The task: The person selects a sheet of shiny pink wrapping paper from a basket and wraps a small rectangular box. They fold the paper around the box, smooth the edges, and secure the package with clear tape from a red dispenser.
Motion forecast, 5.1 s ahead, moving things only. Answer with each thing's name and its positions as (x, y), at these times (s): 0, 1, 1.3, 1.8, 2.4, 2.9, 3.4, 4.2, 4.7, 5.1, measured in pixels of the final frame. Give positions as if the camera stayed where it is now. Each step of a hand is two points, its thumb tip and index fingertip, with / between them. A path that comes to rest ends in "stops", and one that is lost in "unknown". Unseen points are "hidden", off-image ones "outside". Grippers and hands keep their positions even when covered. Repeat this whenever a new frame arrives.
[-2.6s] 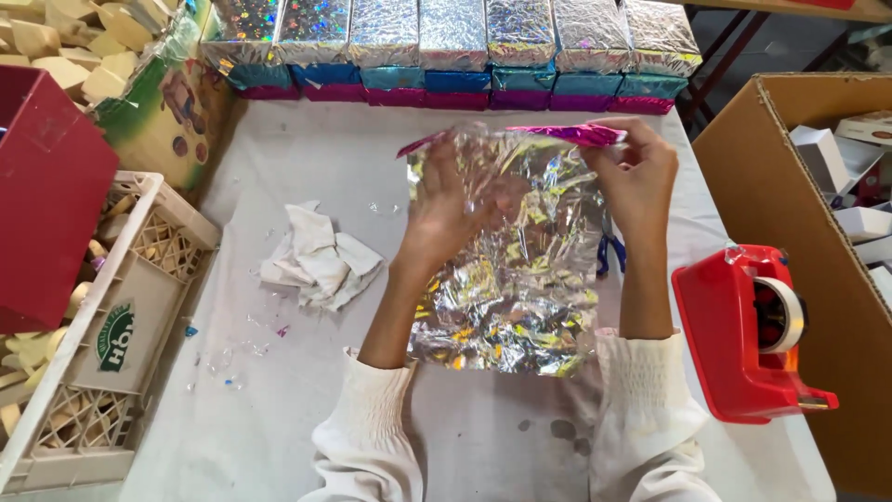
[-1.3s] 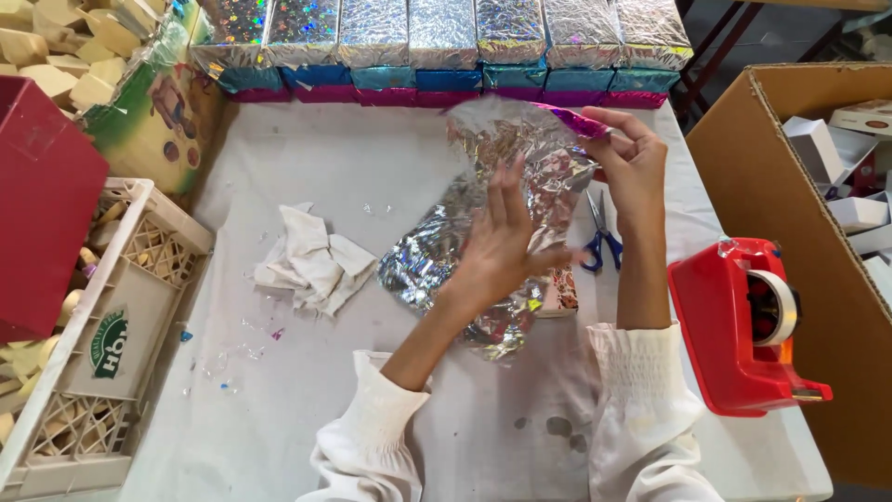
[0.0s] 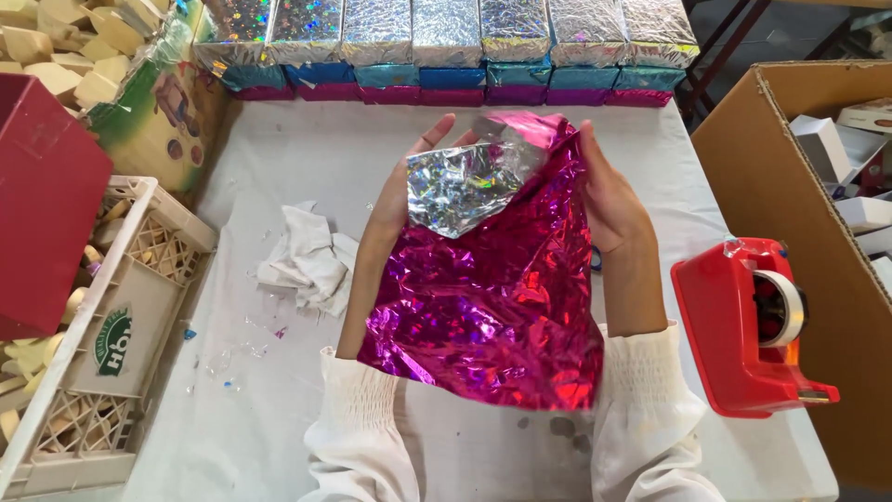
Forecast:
pink and silver foil wrapping sheet: (488, 272) (502, 135) (452, 174) (438, 149) (433, 157) (489, 134) (509, 199) (480, 235) (475, 243) (486, 253)
left hand: (434, 142)/(457, 116) (411, 132)/(453, 124) (445, 152)/(443, 139) (412, 141)/(425, 133) (438, 152)/(466, 150) (402, 136)/(398, 123) (542, 201)/(529, 186) (494, 262)/(470, 208) (444, 249)/(458, 219) (455, 274)/(467, 248)
right hand: (585, 130)/(533, 135) (474, 217)/(508, 132) (508, 175)/(511, 140) (510, 180)/(495, 164) (482, 197)/(456, 198) (577, 136)/(600, 103) (569, 175)/(588, 131) (542, 321)/(596, 240) (534, 310)/(593, 222) (550, 280)/(575, 242)

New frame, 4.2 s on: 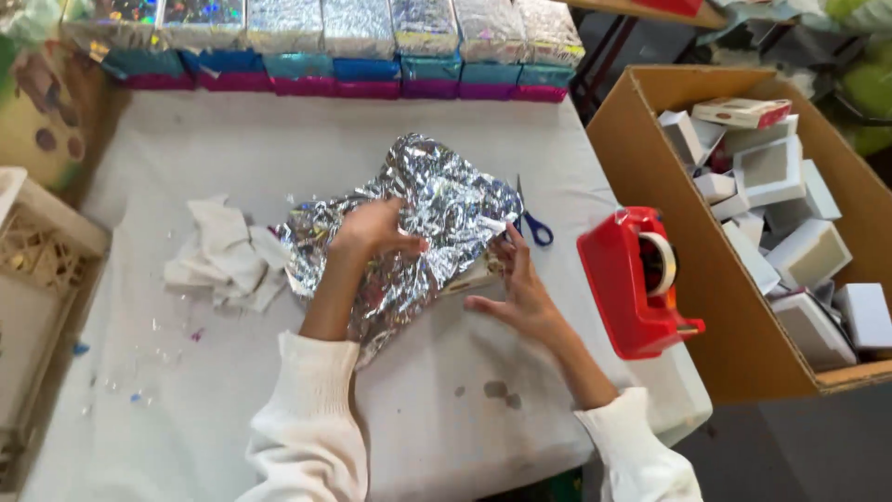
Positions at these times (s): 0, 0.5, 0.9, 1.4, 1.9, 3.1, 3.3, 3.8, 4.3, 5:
pink and silver foil wrapping sheet: (411, 234) (406, 240) (417, 248) (414, 249) (402, 216) (448, 260) (448, 259) (453, 266) stops
small cream floral box: (471, 276) (466, 269) (456, 284) (451, 291) (480, 253) (459, 258) (461, 256) (463, 248) (455, 241) (455, 241)
blue-handled scissors: (527, 218) (527, 218) (527, 218) (527, 218) (527, 218) (527, 218) (527, 218) (527, 218) (526, 220) (547, 217)
left hand: (425, 257)/(401, 210) (378, 247)/(388, 218) (389, 270)/(398, 244) (386, 270)/(387, 236) (375, 264)/(365, 239) (489, 347)/(482, 336) (492, 349)/(479, 342) (492, 352)/(477, 350) (419, 260)/(401, 226) (424, 301)/(389, 247)
right hand: (470, 303)/(511, 226) (465, 297)/(508, 212) (477, 268)/(498, 234) (491, 268)/(518, 237) (516, 252)/(539, 226) (499, 258)/(506, 235) (497, 261)/(508, 240) (487, 285)/(495, 240) (532, 243)/(534, 226) (509, 256)/(514, 230)

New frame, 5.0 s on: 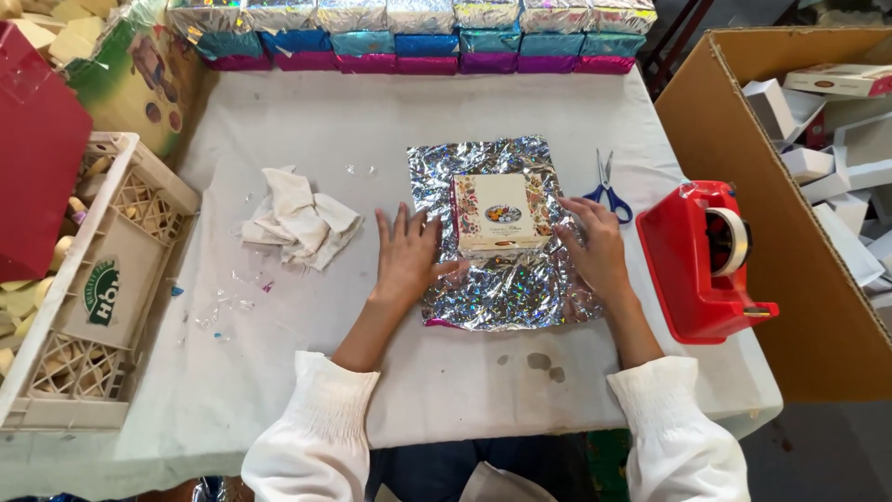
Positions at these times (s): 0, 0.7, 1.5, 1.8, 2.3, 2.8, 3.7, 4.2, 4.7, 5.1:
small cream floral box: (500, 212) (501, 215) (498, 211) (497, 212) (497, 217) (497, 217) (504, 209) (496, 213) (499, 189) (508, 189)
left hand: (467, 273)/(434, 216) (468, 250)/(455, 241) (463, 230)/(444, 201) (467, 234)/(452, 209) (426, 208)/(411, 190) (444, 167)/(434, 152) (483, 253)/(485, 205) (468, 215)/(446, 195) (462, 205)/(451, 171) (452, 205)/(456, 164)
right hand: (560, 229)/(567, 201) (538, 249)/(548, 198) (555, 222)/(556, 207) (554, 224)/(553, 208) (583, 206)/(583, 196) (500, 247)/(508, 202) (507, 250)/(511, 200) (526, 222)/(543, 183) (539, 213)/(562, 165) (542, 212)/(563, 182)

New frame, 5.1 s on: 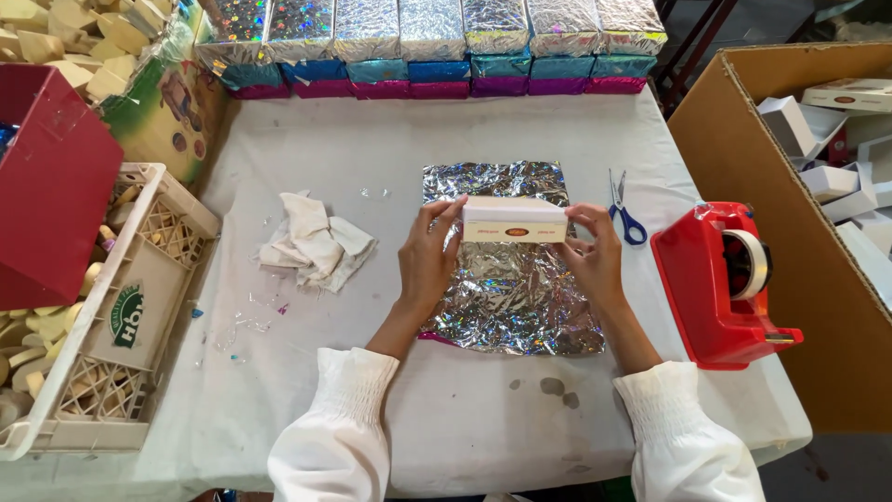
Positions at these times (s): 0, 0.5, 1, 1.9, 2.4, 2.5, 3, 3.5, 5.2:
pink and silver foil wrapping sheet: (507, 262) (507, 262) (507, 262) (500, 259) (499, 260) (499, 261) (504, 254) (506, 277) (490, 272)
small cream floral box: (514, 220) (505, 233) (505, 233) (498, 235) (504, 234) (504, 235) (502, 236) (510, 255) hidden
left hand: (460, 234)/(464, 195) (465, 229)/(459, 212) (469, 236)/(460, 211) (481, 152)/(477, 147) (478, 177)/(475, 155) (473, 178)/(469, 153) (482, 164)/(475, 157) (482, 242)/(481, 241) (560, 292)/(556, 257)
right hand: (551, 239)/(571, 210) (552, 234)/(553, 215) (545, 233)/(545, 214) (553, 223)/(555, 209) (550, 224)/(550, 213) (550, 225)/(551, 213) (551, 227)/(551, 215) (546, 235)/(551, 195) (524, 274)/(521, 244)

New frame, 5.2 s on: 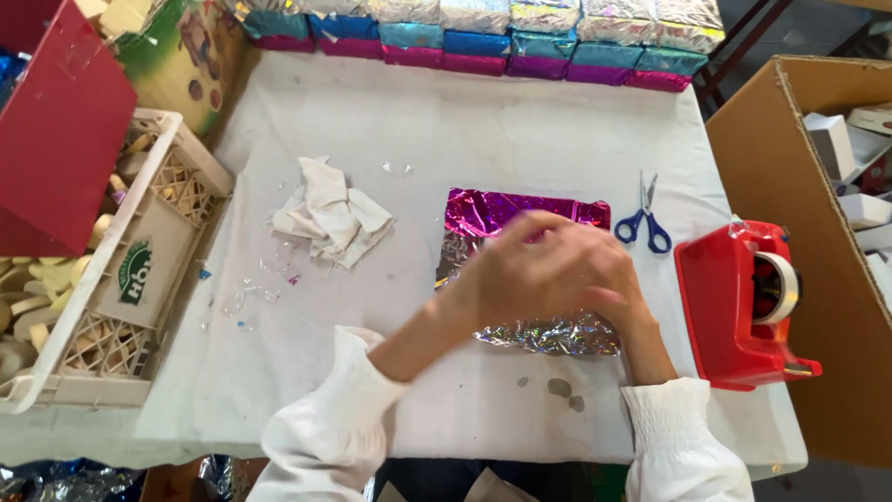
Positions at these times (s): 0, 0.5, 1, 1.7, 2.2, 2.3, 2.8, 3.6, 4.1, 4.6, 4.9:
pink and silver foil wrapping sheet: (524, 265) (524, 278) (528, 279) (529, 279) (530, 277) (532, 276) (528, 278) (532, 274) (533, 256) (524, 247) (519, 254)
small cream floral box: hidden (514, 256) (525, 259) (543, 263) (543, 263) (543, 263) (543, 263) (543, 263) (543, 263) hidden hidden
right hand: (553, 270)/(554, 240) (546, 276)/(549, 236) (548, 275)/(552, 237) (546, 278)/(548, 239) (544, 276)/(547, 234) (542, 281)/(544, 231) (542, 277)/(539, 238) (545, 279)/(542, 240) (578, 282)/(544, 246) (553, 290)/(556, 237) (559, 262)/(563, 252)

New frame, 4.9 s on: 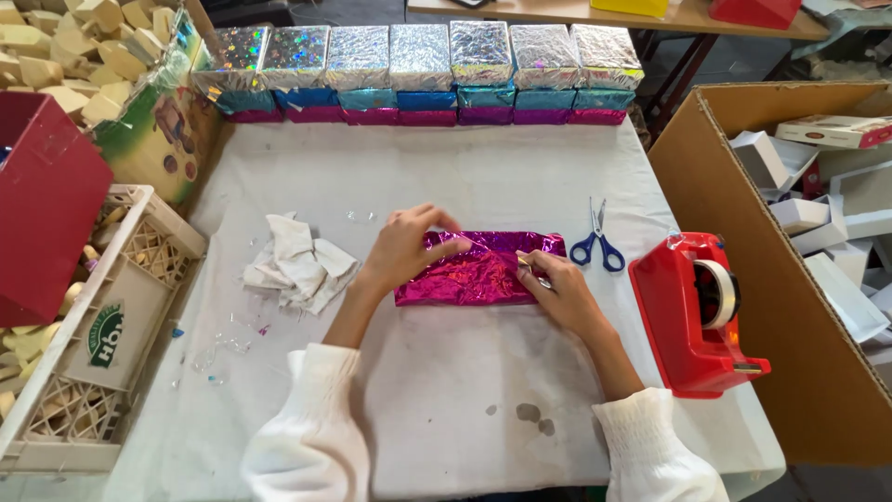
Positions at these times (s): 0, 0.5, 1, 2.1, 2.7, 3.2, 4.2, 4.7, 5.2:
pink and silver foil wrapping sheet: (481, 269) (482, 263) (483, 258) (493, 261) (490, 259) (488, 260) (503, 270) stops
left hand: (468, 243)/(452, 235) (418, 278)/(406, 265) (494, 309)/(489, 284) (511, 308)/(496, 259) (510, 309)/(492, 259) (492, 271)/(481, 249) (504, 258)/(493, 231) (516, 272)/(504, 242) (505, 266)/(494, 257)
right hand: (520, 274)/(525, 264) (536, 264)/(532, 260) (539, 259)/(533, 255) (567, 270)/(573, 264) (534, 266)/(536, 259) (517, 279)/(521, 259) (529, 275)/(517, 247) (524, 273)/(518, 235) (515, 263)/(515, 243)

